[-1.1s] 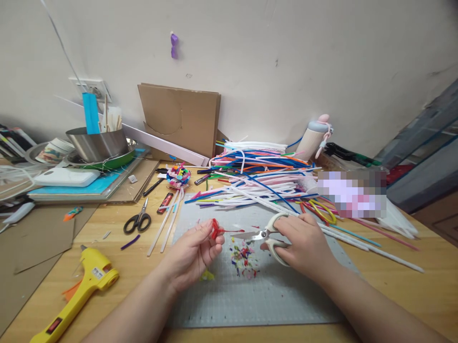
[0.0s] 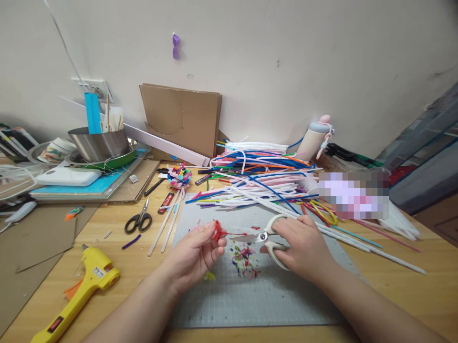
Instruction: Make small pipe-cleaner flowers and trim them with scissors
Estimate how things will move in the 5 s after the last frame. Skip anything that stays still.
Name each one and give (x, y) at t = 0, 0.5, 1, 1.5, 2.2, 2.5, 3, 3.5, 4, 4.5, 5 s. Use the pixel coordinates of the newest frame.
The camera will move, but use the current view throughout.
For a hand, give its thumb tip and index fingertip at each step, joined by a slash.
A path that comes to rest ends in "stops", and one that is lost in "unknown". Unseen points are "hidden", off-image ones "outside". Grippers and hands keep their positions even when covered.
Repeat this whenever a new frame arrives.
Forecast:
white-handled scissors: (263, 236) (263, 237) (263, 238) (264, 240) (264, 237) (274, 225) (265, 237) (263, 244) stops
red pipe-cleaner flower: (218, 231) (218, 231) (218, 232) (217, 231) (216, 230) (213, 225) (216, 225) (219, 229) (219, 229) (204, 222) (183, 219)
left hand: (216, 225)/(221, 228) (217, 225)/(221, 228) (218, 226)/(221, 229) (216, 225)/(219, 227) (214, 224)/(218, 226) (210, 221)/(217, 218) (216, 225)/(215, 222) (221, 228)/(219, 225) (222, 228)/(220, 226) (210, 220)/(204, 220) (190, 216)/(185, 216)
right hand: (274, 241)/(275, 239) (273, 240)/(276, 239) (272, 241)/(275, 240) (270, 244)/(278, 246) (268, 242)/(282, 246) (271, 232)/(283, 235) (267, 249)/(275, 243) (275, 254)/(269, 240) (272, 253)/(266, 242) (253, 231)/(250, 228) (192, 198)/(179, 177)

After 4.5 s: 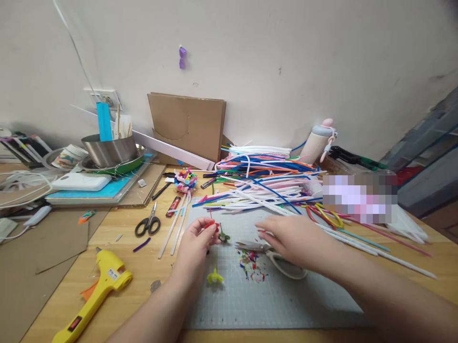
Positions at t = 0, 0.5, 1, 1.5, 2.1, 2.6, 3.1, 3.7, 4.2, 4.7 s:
red pipe-cleaner flower: (213, 225) (192, 222) (195, 221) (242, 256) hidden hidden hidden hidden hidden hidden
left hand: (219, 224)/(213, 223) (199, 219)/(194, 219) (204, 219)/(199, 216) (239, 261)/(249, 260) (248, 272)/(245, 264) (244, 260)/(247, 259) (246, 264)/(251, 265) (248, 266)/(252, 269) (246, 268)/(249, 267) (247, 272)/(250, 269)
right hand: (261, 234)/(257, 231) (199, 202)/(187, 181) (209, 203)/(199, 187) (284, 189)/(275, 189) (268, 192)/(258, 187) (264, 175)/(262, 175) (259, 205)/(254, 193) (259, 192)/(255, 190) (239, 154)/(239, 152) (240, 154)/(240, 149)

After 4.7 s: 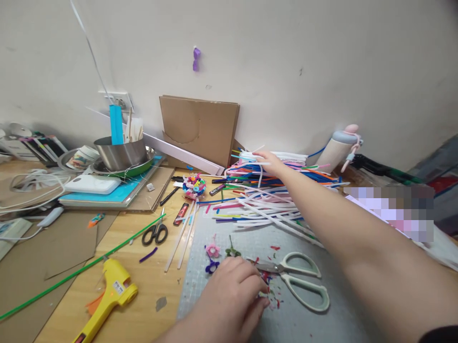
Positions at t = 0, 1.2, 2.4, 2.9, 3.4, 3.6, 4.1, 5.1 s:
bunch of green pipe cleaners: hidden (230, 186) (253, 159) (258, 150) (275, 116) (221, 221) (194, 263) (150, 247)
left hand: (265, 302)/(268, 299) (268, 307)/(270, 302) (269, 312)/(270, 306) (268, 309)/(269, 303) (204, 246)/(190, 221) (232, 223)/(225, 205) (200, 217)/(204, 219) (155, 205)/(160, 215)
right hand: (253, 160)/(253, 155) (233, 187)/(233, 183) (245, 155)/(245, 161) (252, 133)/(250, 137) (301, 42)/(297, 49) (222, 136)/(211, 148) (236, 170)/(237, 170) (239, 179)/(239, 175)

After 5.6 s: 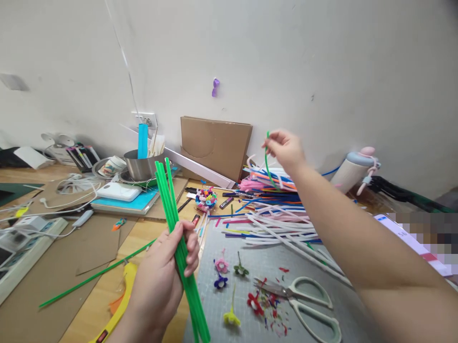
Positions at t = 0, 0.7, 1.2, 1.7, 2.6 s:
bunch of green pipe cleaners: (181, 252) (135, 232) (138, 260) (140, 258) (144, 256)
single green pipe cleaner: hidden hidden hidden (277, 179) (294, 177)
left hand: (186, 223)/(193, 229) (123, 200)/(125, 200) (132, 230)/(130, 228) (136, 230)/(134, 230) (145, 225)/(150, 227)
right hand: (266, 137)/(264, 140) (263, 187)/(261, 192) (276, 182)/(273, 173) (276, 183)/(274, 178) (289, 140)/(286, 142)

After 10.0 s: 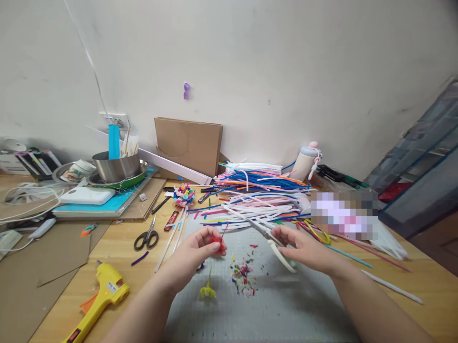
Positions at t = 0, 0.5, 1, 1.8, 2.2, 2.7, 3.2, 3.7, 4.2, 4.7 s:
white-handled scissors: (273, 242) (255, 252) (255, 261) (254, 267) (254, 268) (254, 269) (258, 267) (257, 258) (262, 250) (256, 256)
red pipe-cleaner flower: (219, 245) (211, 247) (213, 249) (213, 253) (213, 254) (213, 254) (210, 249) (212, 245) (210, 243) (211, 249)
left hand: (222, 242)/(222, 240) (211, 236)/(215, 244) (212, 238)/(216, 250) (216, 243)/(216, 254) (216, 245)/(216, 256) (216, 245)/(217, 256) (212, 242)/(215, 253) (211, 240)/(215, 235) (212, 242)/(212, 239) (213, 242)/(216, 243)
right hand: (274, 249)/(272, 245) (257, 265)/(257, 250) (257, 272)/(258, 259) (254, 284)/(260, 266) (253, 286)/(259, 267) (253, 290)/(260, 272) (254, 283)/(266, 273) (257, 271)/(262, 259) (260, 261)/(264, 250) (262, 264)/(263, 255)

